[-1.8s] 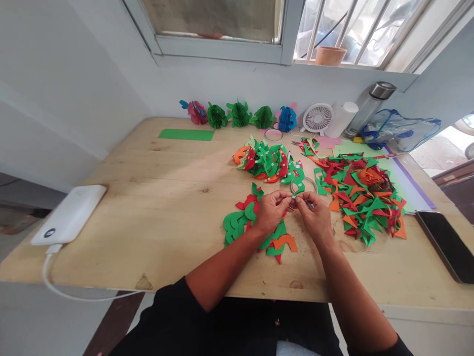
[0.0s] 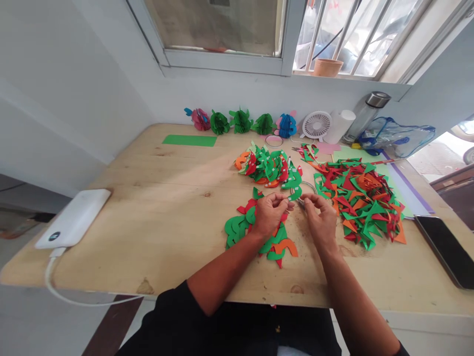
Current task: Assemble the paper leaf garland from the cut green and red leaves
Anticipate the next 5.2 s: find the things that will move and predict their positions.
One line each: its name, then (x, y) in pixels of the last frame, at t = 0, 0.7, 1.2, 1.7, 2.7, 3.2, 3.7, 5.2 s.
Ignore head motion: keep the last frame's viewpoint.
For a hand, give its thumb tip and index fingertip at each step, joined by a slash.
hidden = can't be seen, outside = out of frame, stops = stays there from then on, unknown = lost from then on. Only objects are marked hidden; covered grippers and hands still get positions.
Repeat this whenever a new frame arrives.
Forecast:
green curved paper leaf: (295, 192) (295, 194) (293, 195) (295, 195) (293, 194) (300, 193) (304, 197) (289, 195)
small dark thread snips: (302, 206) (302, 206) (305, 205) (303, 204) (302, 204) (307, 215) hidden hidden
left hand: (291, 199)/(289, 202) (294, 201)/(290, 206) (292, 201)/(288, 205) (292, 202)/(288, 205) (293, 200)/(288, 204) (296, 202)/(294, 208) (302, 208)/(300, 213) (293, 201)/(293, 192)
right hand: (306, 200)/(301, 198) (313, 197)/(309, 200) (311, 201)/(307, 198) (307, 201)/(304, 199) (309, 198)/(307, 200) (311, 195)/(308, 185) (313, 199)/(309, 183) (293, 207)/(298, 186)

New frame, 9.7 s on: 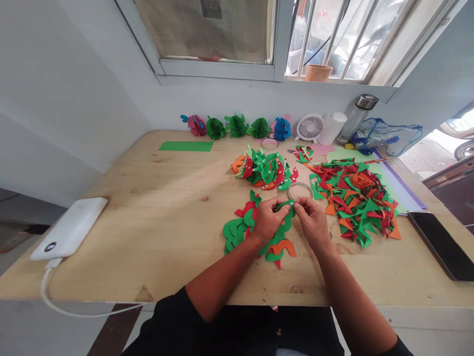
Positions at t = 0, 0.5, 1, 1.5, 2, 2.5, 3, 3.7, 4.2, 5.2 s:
green curved paper leaf: (285, 205) (288, 207) (284, 203) (285, 203) (285, 204) (297, 208) (297, 208) (280, 194) (284, 196) (284, 196)
small dark thread snips: hidden (303, 212) (301, 205) (299, 204) (301, 203) (302, 203) (303, 203) hidden hidden hidden
left hand: (291, 206)/(289, 209) (293, 208)/(291, 213) (290, 204)/(288, 206) (290, 205)/(289, 207) (289, 205)/(287, 207) (297, 211)/(301, 210) (296, 209)/(298, 210) (285, 195)/(283, 199) (288, 200)/(288, 197) (291, 201)/(289, 200)
right hand: (294, 205)/(292, 206) (306, 199)/(301, 200) (309, 202)/(305, 198) (305, 200)/(304, 202) (308, 199)/(306, 201) (308, 199)/(305, 201) (309, 197)/(307, 199) (290, 206)/(284, 205) (296, 202)/(290, 201) (296, 202)/(290, 202)

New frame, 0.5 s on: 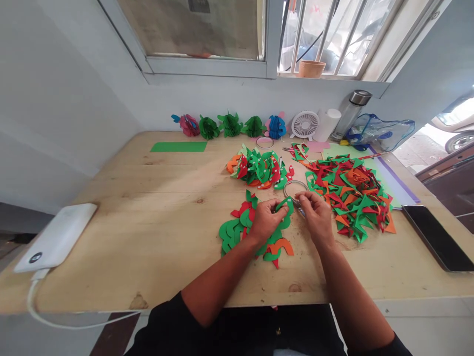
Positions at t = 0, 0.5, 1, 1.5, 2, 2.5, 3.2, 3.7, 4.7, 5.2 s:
green curved paper leaf: (284, 206) (281, 202) (281, 202) (281, 203) (293, 207) (293, 206) (276, 193) (280, 195) stops
small dark thread snips: (300, 211) (298, 204) (296, 202) (298, 201) (299, 201) (300, 201) hidden hidden hidden hidden
left hand: (290, 206)/(288, 212) (286, 203)/(284, 205) (287, 204)/(285, 206) (285, 204)/(284, 206) (293, 209)/(298, 209) (293, 208)/(295, 209) (281, 193)/(279, 198) (284, 198)/(284, 196) stops
right hand: (302, 197)/(298, 199) (305, 200)/(302, 196) (302, 198)/(300, 200) (304, 197)/(302, 199) (304, 197)/(302, 199) (305, 195)/(303, 197) (287, 205)/(280, 204) (293, 200)/(286, 200) stops

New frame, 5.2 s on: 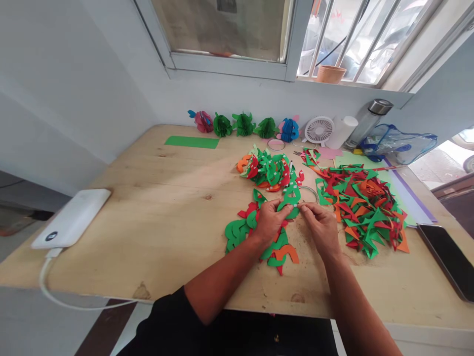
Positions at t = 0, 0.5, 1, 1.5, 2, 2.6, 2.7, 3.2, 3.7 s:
green curved paper leaf: (291, 200) (290, 199) (293, 200) (295, 205) (295, 206) (302, 218) (302, 220) (308, 215) (305, 203)
thin roll of tape: (306, 197) (306, 197) (306, 197) (306, 197) (306, 197) (306, 199) (307, 199) (307, 200) (314, 203)
left hand: (298, 206)/(297, 203) (294, 206)/(294, 208) (296, 208)/(294, 212) (290, 198)/(296, 203) (296, 206)/(293, 210) (310, 221)/(302, 226) (311, 223)/(303, 228) (305, 220)/(305, 223) (305, 209)/(298, 210)
right hand: (302, 208)/(296, 208) (301, 209)/(294, 209) (301, 208)/(298, 212) (304, 208)/(302, 212) (302, 208)/(299, 215) (309, 205)/(305, 208) (310, 205)/(306, 207) (320, 202)/(313, 203) (327, 201)/(319, 197)

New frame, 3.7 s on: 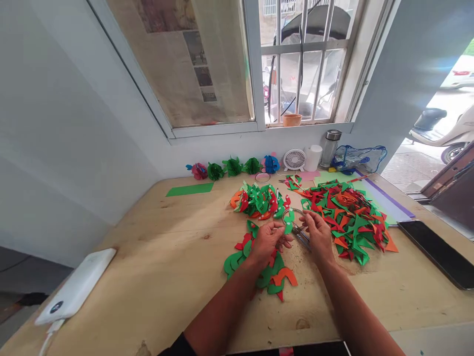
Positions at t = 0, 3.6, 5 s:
green curved paper leaf: (289, 221) hidden (291, 233)
left hand: (288, 226)/(286, 229) (228, 284)/(238, 255) (287, 232)/(287, 226)
right hand: (306, 215)/(302, 214) (292, 231)/(288, 230) (292, 227)/(297, 238)

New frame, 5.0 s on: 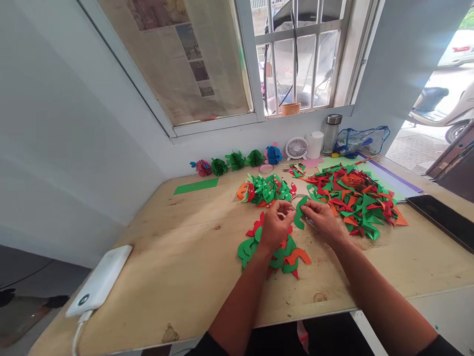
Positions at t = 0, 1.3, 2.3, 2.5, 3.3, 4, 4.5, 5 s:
green curved paper leaf: (300, 213) (294, 224) (306, 224) stops
left hand: (296, 212)/(295, 207) (292, 215)/(292, 214) (301, 226)/(305, 227) stops

